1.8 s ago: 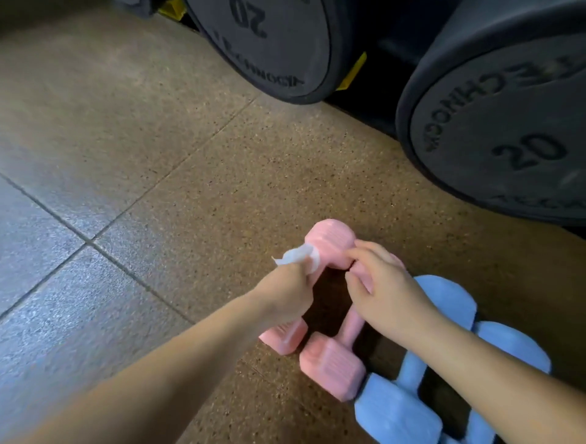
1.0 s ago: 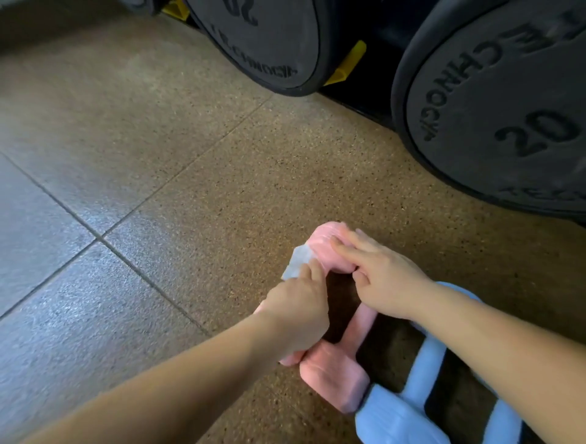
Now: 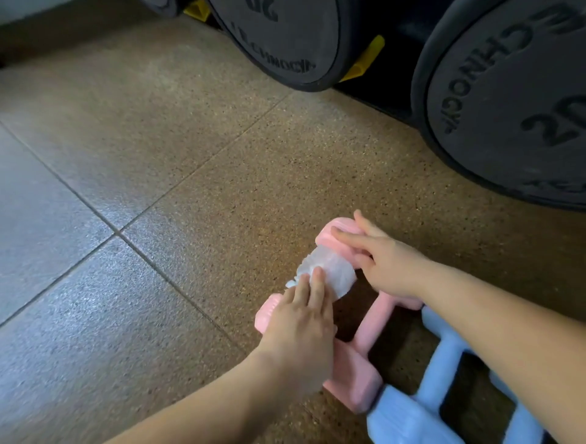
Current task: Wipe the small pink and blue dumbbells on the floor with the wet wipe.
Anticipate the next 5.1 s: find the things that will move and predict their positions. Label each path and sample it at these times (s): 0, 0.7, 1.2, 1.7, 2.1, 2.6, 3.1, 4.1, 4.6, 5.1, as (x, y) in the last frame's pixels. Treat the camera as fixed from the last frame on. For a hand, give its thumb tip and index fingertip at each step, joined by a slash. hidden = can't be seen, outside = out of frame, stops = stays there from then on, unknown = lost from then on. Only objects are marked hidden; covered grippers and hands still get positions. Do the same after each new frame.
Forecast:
white wet wipe: (327, 271) (312, 276) (305, 279) (296, 271) (298, 295) (311, 287) (294, 290) (318, 280) (283, 274) (311, 295)
small pink dumbbell: (312, 280) (307, 317) (300, 320) (284, 305) (293, 312) (304, 300) (301, 298) (294, 289) (291, 287) (302, 318)
left hand: (333, 321)/(325, 274) (316, 309)/(317, 289) (322, 313)/(320, 273) (294, 297)/(291, 262) (289, 344)/(284, 313) (308, 336)/(311, 304) (320, 332)/(320, 283) (301, 288)/(306, 265) (300, 296)/(304, 256) (310, 327)/(315, 287)
right hand: (360, 257)/(330, 228) (328, 275)/(328, 243) (333, 279)/(317, 240) (302, 269)/(298, 229) (331, 282)/(308, 233) (335, 267)/(327, 240) (342, 274)/(326, 236) (337, 266)/(324, 224) (328, 264)/(317, 222) (324, 274)/(311, 249)

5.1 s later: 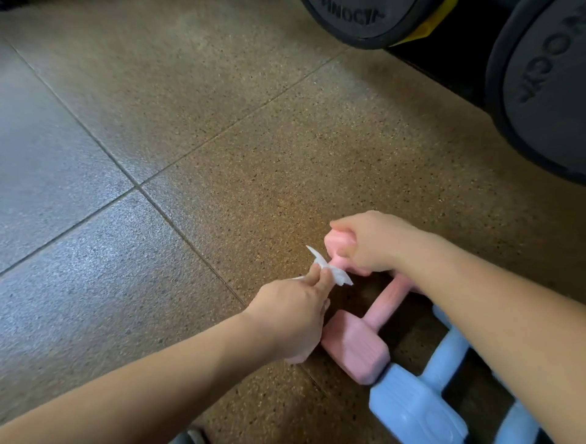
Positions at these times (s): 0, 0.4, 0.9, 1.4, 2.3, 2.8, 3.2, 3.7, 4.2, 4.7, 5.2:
white wet wipe: (329, 269) (324, 282) (331, 266) (309, 253) (313, 273) (390, 314) (382, 309) (365, 323) (358, 323) (362, 322) (376, 317)
small pink dumbbell: (386, 303) (386, 303) (393, 308) (359, 331) (370, 332) (372, 338) (377, 336) (377, 337) (375, 337) (374, 339) (374, 334)
left hand: (325, 299)/(333, 262) (315, 305)/(321, 304) (339, 303)/(337, 285) (318, 272)/(305, 279) (303, 275)/(309, 270) (384, 344)/(393, 317) (386, 360)/(383, 312) (389, 378)/(385, 316) (380, 378)/(382, 322) (372, 347)/(381, 297) (382, 360)/(380, 311)
right hand: (342, 251)/(332, 225) (359, 241)/(357, 232) (411, 285)/(418, 225) (375, 297)/(381, 240) (397, 307)/(395, 261) (401, 304)/(408, 250) (402, 302)/(408, 246) (401, 301)/(404, 247) stops

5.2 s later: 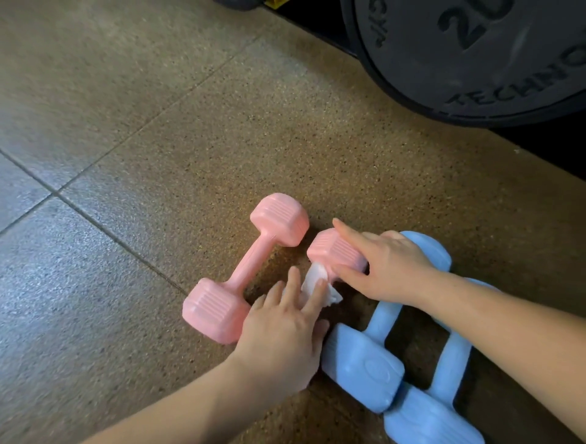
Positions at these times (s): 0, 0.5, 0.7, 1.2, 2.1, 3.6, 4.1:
white wet wipe: (317, 284) (308, 288) (324, 272) (322, 279) (312, 267) (303, 267) (307, 272)
left hand: (325, 323)/(322, 278) (330, 337)/(320, 286) (325, 299)/(314, 261) (327, 306)/(315, 268) (322, 293)/(319, 250) (302, 313)/(326, 287) (311, 333)/(321, 288)
right hand: (337, 265)/(336, 213) (336, 264)/(336, 213) (335, 263)/(335, 212) (336, 264)/(335, 215) (333, 263)/(316, 214) (321, 259)/(323, 231) (324, 261)/(305, 226)

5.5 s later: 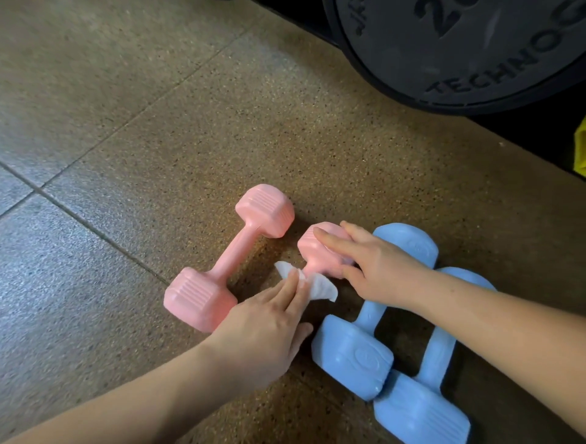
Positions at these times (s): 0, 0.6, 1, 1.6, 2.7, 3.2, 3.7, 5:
white wet wipe: (309, 282) (292, 275) (354, 275) (372, 280) (384, 308) (381, 314) (376, 315) (371, 319)
small pink dumbbell: (300, 293) (288, 279) stops
small blue dumbbell: (374, 308) (374, 308) (386, 304) (379, 312) (368, 335) stops
left hand: (306, 325)/(304, 277) (283, 285)/(297, 272) (332, 270)/(319, 285) (354, 283)/(359, 287) (363, 304)/(366, 320) (360, 308)/(364, 321) (371, 329)/(369, 345) (360, 334)/(352, 335)
right hand: (338, 265)/(317, 229) (311, 227)/(306, 191) (397, 263)/(392, 214) (395, 267)/(403, 215) (375, 280)/(372, 238) (382, 283)/(388, 229) (392, 290)/(393, 243) (389, 287)/(394, 241)

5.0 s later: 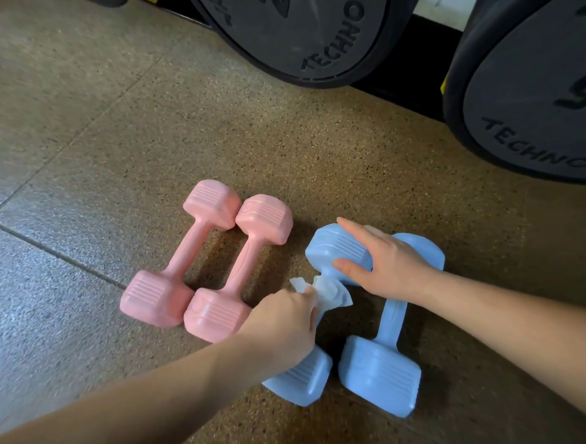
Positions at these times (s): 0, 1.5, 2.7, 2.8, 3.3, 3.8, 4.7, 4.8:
white wet wipe: (325, 292) (301, 283) (317, 289) (313, 285) (327, 277) (323, 278) (320, 285) (325, 283)
small blue dumbbell: (320, 309) (306, 288) (307, 290) (305, 293) (314, 296) (316, 297) (312, 309) (316, 309)
left hand: (316, 307)/(310, 310) (326, 326)/(315, 278) (311, 292)/(305, 302) (299, 283)/(293, 287) (321, 286)/(321, 291) (325, 299)/(322, 269) (329, 316)/(324, 275) (331, 312)/(329, 271)
right hand: (338, 260)/(341, 216) (328, 252)/(315, 208) (317, 248)/(291, 204) (321, 255)/(310, 207) (335, 259)/(327, 217) (341, 263)/(333, 219) (318, 263)/(324, 225) (334, 274)/(328, 228)

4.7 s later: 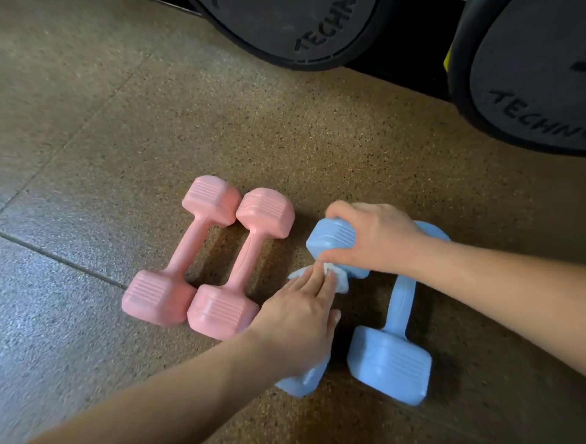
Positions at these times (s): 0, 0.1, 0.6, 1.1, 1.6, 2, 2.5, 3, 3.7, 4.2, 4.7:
white wet wipe: (325, 276) (329, 275) (323, 267) (313, 265) (317, 271) (340, 280) (408, 287) (406, 295) (383, 284) (390, 276) (395, 279)
small blue dumbbell: (318, 301) (321, 301) (316, 295) (311, 289) (316, 295) (323, 296) stops
small blue dumbbell: (400, 305) (400, 305) (400, 305) (400, 305) (400, 305) (407, 304) (417, 314) (411, 325) (393, 311) (399, 317) (399, 317)
left hand: (336, 307)/(329, 267) (337, 303)/(333, 262) (327, 298)/(325, 254) (323, 309)/(322, 260) (334, 307)/(332, 261) (335, 319)/(350, 267) (431, 340)/(426, 291) (433, 336)/(425, 295) (417, 343)/(396, 296) (426, 334)/(411, 283) (424, 331)/(411, 278)
right hand: (322, 255)/(327, 216) (339, 265)/(331, 219) (322, 246)/(303, 204) (330, 252)/(315, 205) (323, 252)/(304, 203) (397, 259)/(402, 207) (409, 261)/(416, 215) (419, 276)/(424, 226) (407, 269)/(400, 219) (414, 280)/(419, 222) (410, 271)/(402, 220)

